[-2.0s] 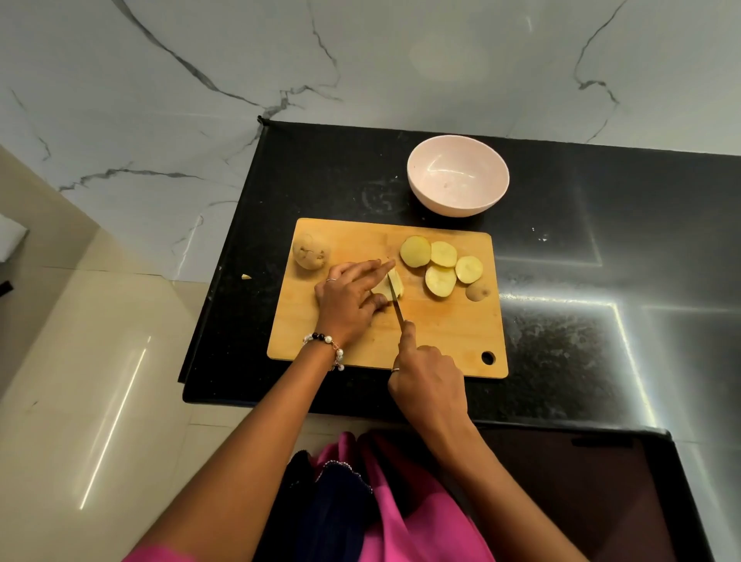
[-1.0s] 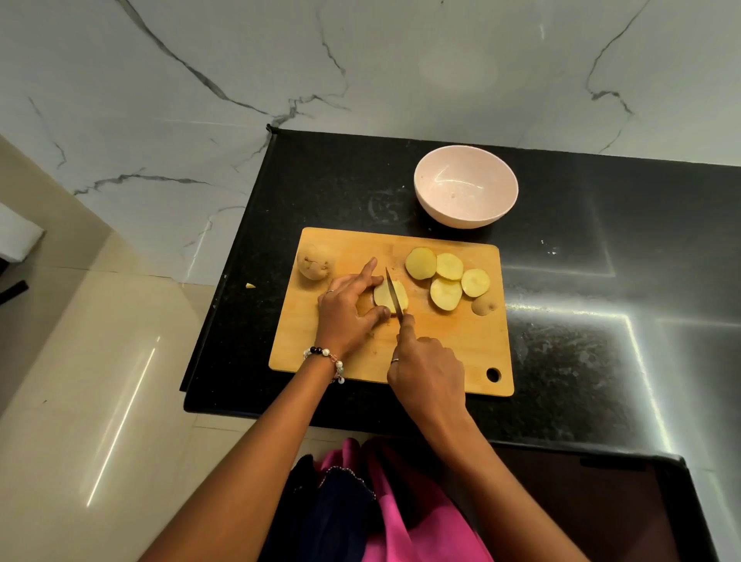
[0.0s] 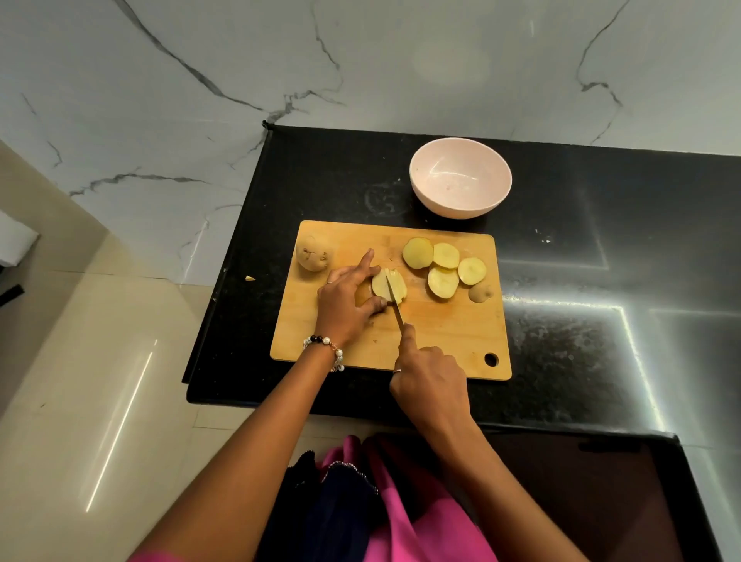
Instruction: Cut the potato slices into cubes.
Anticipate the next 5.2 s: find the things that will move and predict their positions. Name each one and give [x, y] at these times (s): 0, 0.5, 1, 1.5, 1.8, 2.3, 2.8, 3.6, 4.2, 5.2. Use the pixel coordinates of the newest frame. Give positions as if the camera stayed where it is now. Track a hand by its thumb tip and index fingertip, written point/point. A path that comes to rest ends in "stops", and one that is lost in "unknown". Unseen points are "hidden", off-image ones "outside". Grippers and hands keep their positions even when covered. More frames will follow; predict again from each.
small knife with yellow handle: [398, 315] [404, 319] [394, 303] [386, 292] [394, 323] [385, 298] [399, 320] [420, 302] [414, 296] [405, 297]
left hand: [385, 298]/[368, 247] [373, 291]/[358, 236] [381, 294]/[344, 239] [379, 291]/[340, 240] [382, 291]/[343, 240] [376, 288]/[340, 242] [372, 285]/[348, 246] [384, 299]/[383, 257] [387, 296]/[372, 250] [390, 295]/[375, 258]
right hand: [406, 352]/[409, 305] [411, 343]/[413, 309] [399, 330]/[403, 290] [397, 338]/[399, 302] [402, 361]/[406, 313] [392, 329]/[394, 286] [407, 349]/[408, 309] [426, 327]/[429, 290] [418, 319]/[421, 282] [411, 326]/[416, 283]

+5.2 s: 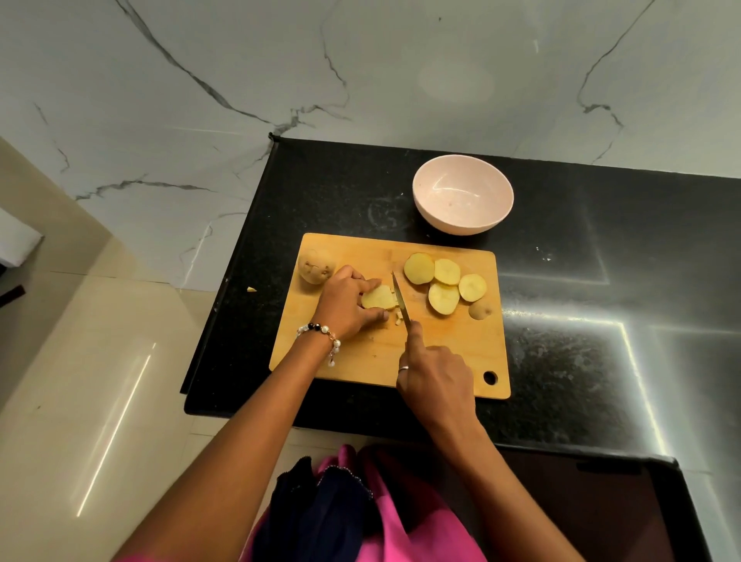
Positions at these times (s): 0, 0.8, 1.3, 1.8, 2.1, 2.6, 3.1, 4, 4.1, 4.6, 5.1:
small knife with yellow handle: [405, 314] [400, 333] [393, 317] [390, 316] [389, 311] [389, 311] [394, 322] [384, 310] [383, 306] [385, 311] [388, 309]
right hand: [410, 342]/[417, 300] [408, 374]/[412, 325] [398, 345]/[402, 305] [402, 355]/[402, 309] [399, 345]/[399, 300] [399, 343]/[401, 301] [401, 357]/[406, 314] [393, 338]/[392, 297] [393, 334]/[392, 294] [396, 346]/[395, 304] [399, 340]/[398, 300]

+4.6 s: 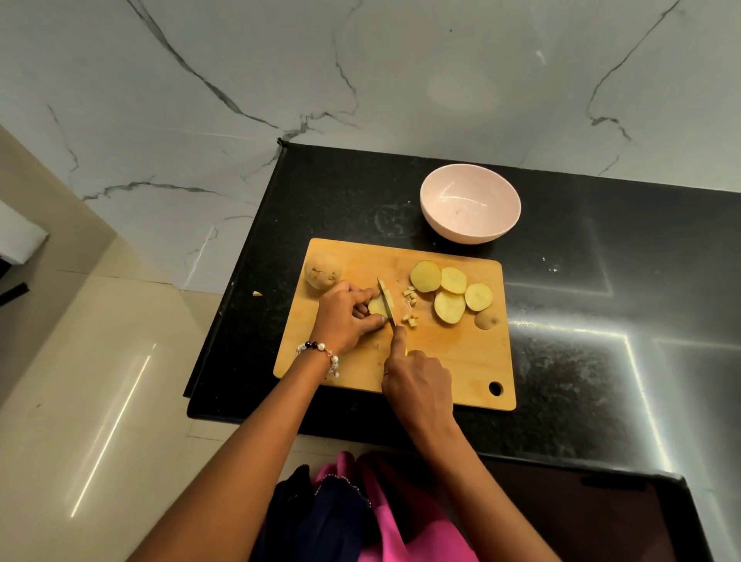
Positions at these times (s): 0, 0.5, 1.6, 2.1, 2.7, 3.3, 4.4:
small knife with yellow handle: [391, 319] [394, 317] [440, 322] [443, 325] [411, 327] [390, 326] [389, 331]
left hand: [385, 316]/[376, 286] [387, 315]/[376, 285] [381, 304]/[431, 300] [393, 307]/[444, 304] [385, 322]/[372, 287] [383, 316]/[369, 288] [377, 316]/[367, 292]
right hand: [402, 354]/[401, 311] [404, 349]/[404, 308] [463, 365]/[456, 331] [464, 367]/[458, 332] [416, 347]/[419, 320] [400, 356]/[404, 317] [398, 357]/[402, 322]

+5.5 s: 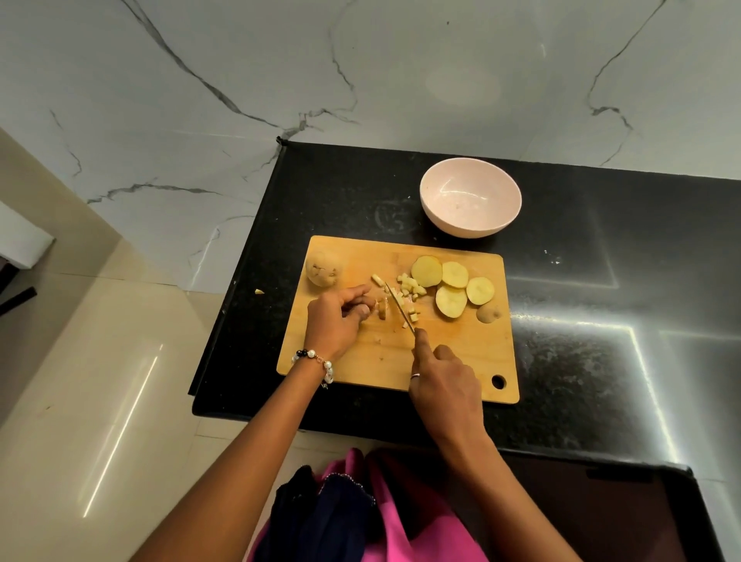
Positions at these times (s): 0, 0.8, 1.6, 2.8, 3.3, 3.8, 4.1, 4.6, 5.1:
small knife with yellow handle: [409, 322] [411, 332] [459, 317] [443, 334] [439, 326] [410, 351] [423, 333] [400, 334] [394, 338]
darker yellow round potato slice: [426, 271] [426, 271] [426, 271] [434, 268] [375, 294] [363, 308] [365, 308] [374, 311] [374, 313]
left hand: [366, 308]/[366, 284] [341, 295]/[364, 267] [390, 256]/[398, 244] [432, 256]/[431, 248] [371, 303]/[370, 295] [336, 308]/[357, 296] [378, 320]/[354, 283] [379, 325]/[370, 279] [382, 324]/[368, 284]
right hand: [419, 366]/[421, 321] [425, 362]/[423, 330] [472, 336]/[466, 324] [459, 351]/[454, 337] [448, 348]/[452, 325] [422, 375]/[425, 349] [432, 353]/[436, 328] [408, 364]/[415, 337] [412, 399]/[409, 364]

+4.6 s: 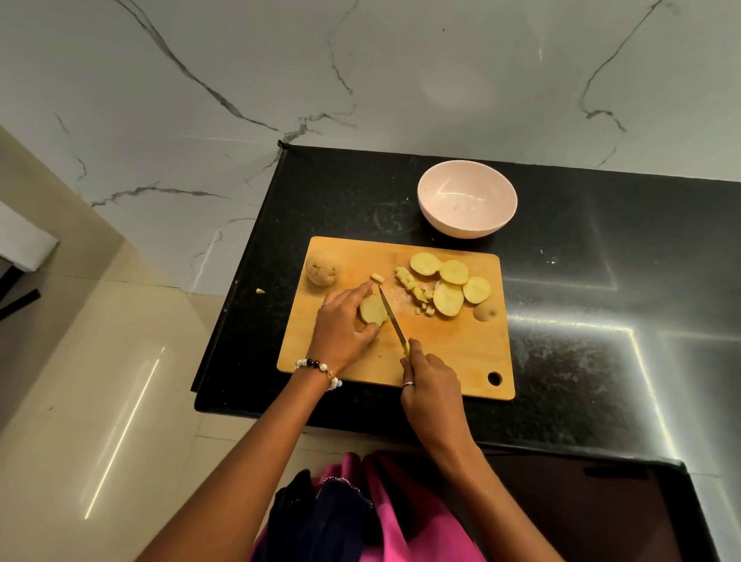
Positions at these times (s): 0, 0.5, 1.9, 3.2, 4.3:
small knife with yellow handle: [398, 330] [392, 335] [384, 324] [386, 340] [376, 330]
left hand: [377, 322]/[369, 278] [380, 321]/[367, 282] [373, 323]/[359, 279] [372, 323]/[360, 281] [356, 319]/[345, 278]
right hand: [405, 360]/[413, 334] [410, 394]/[407, 360] [396, 354]/[398, 314] [396, 377]/[402, 331] [386, 364]/[391, 321]

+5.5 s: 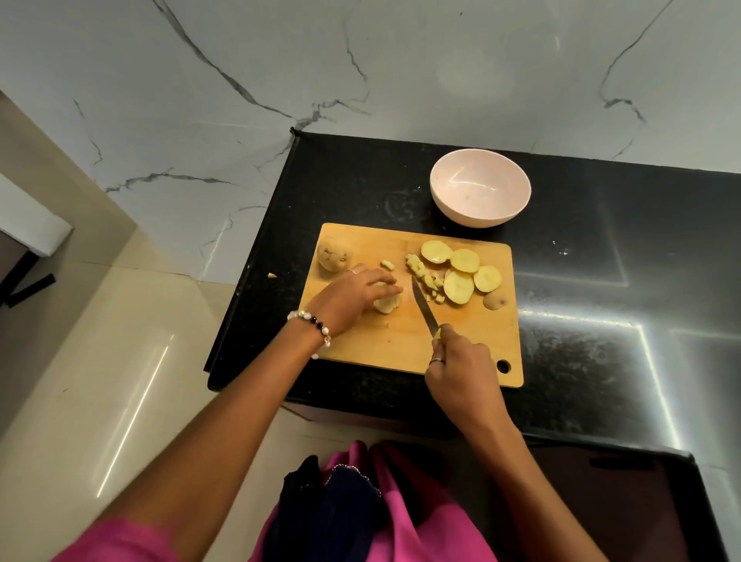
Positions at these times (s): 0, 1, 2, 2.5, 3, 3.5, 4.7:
small knife with yellow handle: [430, 320] [412, 314] [405, 323] [396, 309] [399, 321] [391, 308] [385, 308]
darker yellow round potato slice: [386, 299] [379, 293] [378, 295] [376, 294] [376, 293] [373, 295] [370, 295]
left hand: [367, 296]/[402, 282] [384, 309]/[378, 269] [389, 302]/[377, 271] [387, 305]/[376, 271] [387, 304]/[378, 273] [381, 302]/[373, 271] [376, 304]/[365, 277]
right hand: [441, 341]/[439, 320] [422, 338]/[422, 308] [420, 397]/[424, 349] [408, 342]/[410, 304] [415, 386]/[420, 339] [404, 342]/[406, 301] [396, 344]/[398, 301]

